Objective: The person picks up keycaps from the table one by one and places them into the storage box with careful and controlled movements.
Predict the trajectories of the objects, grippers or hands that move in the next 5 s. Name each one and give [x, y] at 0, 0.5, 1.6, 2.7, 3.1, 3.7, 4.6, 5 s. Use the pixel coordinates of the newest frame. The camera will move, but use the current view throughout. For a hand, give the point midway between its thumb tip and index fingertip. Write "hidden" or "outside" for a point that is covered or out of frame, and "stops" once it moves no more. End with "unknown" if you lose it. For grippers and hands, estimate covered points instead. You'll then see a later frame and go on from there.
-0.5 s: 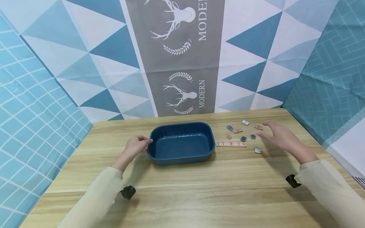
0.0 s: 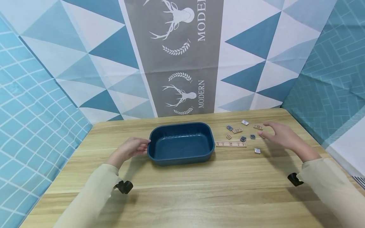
right hand: [259, 128] [260, 129] [260, 131] [263, 133] [264, 137] [263, 141] stops

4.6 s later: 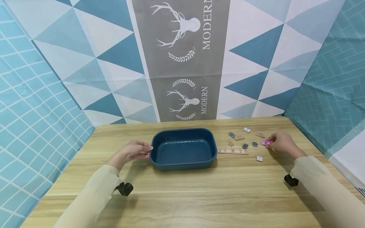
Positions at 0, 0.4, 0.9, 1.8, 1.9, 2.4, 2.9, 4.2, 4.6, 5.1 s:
pink keycap: [265, 143] [265, 144] [265, 143] [264, 142] [263, 142] [261, 142] [259, 142] [254, 138] [252, 136] [250, 134]
right hand: [266, 146] [265, 147] [264, 146] [264, 145] [264, 144] [262, 145] [259, 144] [253, 140] [252, 138] [249, 137]

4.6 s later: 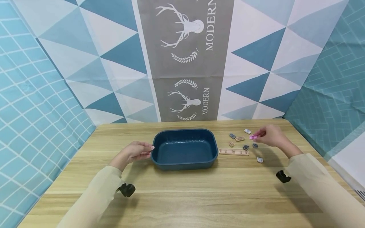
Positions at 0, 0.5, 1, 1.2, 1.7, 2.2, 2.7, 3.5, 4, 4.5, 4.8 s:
pink keycap: [253, 137] [251, 136] [248, 135] [247, 135] [244, 133] [240, 131] [237, 131] [228, 129] [223, 129] [217, 129] [213, 129]
right hand: [253, 140] [250, 138] [247, 137] [246, 137] [243, 136] [240, 134] [236, 133] [228, 131] [223, 132] [216, 131] [212, 131]

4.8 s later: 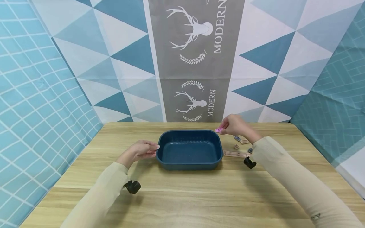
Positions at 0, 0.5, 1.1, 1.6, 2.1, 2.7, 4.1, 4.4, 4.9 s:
pink keycap: [218, 130] [212, 130] [207, 131] [202, 131] [196, 133] [193, 133] [199, 147] stops
right hand: [218, 132] [212, 132] [206, 132] [200, 133] [194, 134] [192, 135] [220, 139] [228, 143] [244, 149]

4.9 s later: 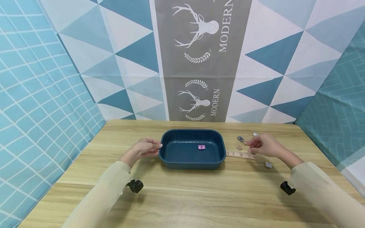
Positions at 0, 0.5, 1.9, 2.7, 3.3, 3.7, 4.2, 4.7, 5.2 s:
white keycap: [269, 165] [269, 165] [269, 165] [268, 165] [268, 165] [267, 163] [266, 160] [263, 158] [261, 154]
right hand: [247, 150] [257, 156] [263, 162] [267, 166] [268, 169] [267, 168] [266, 164] [263, 161] [261, 158]

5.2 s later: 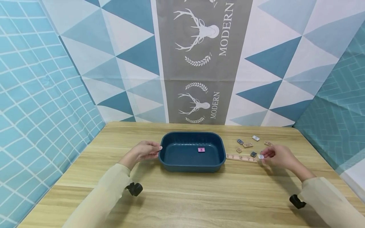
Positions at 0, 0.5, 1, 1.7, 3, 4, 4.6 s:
white keycap: [261, 156] [261, 155] [258, 154] [254, 151] [245, 144] [237, 143] [232, 141]
right hand: [261, 161] [260, 159] [258, 157] [253, 154] [243, 147] [236, 146] [231, 144]

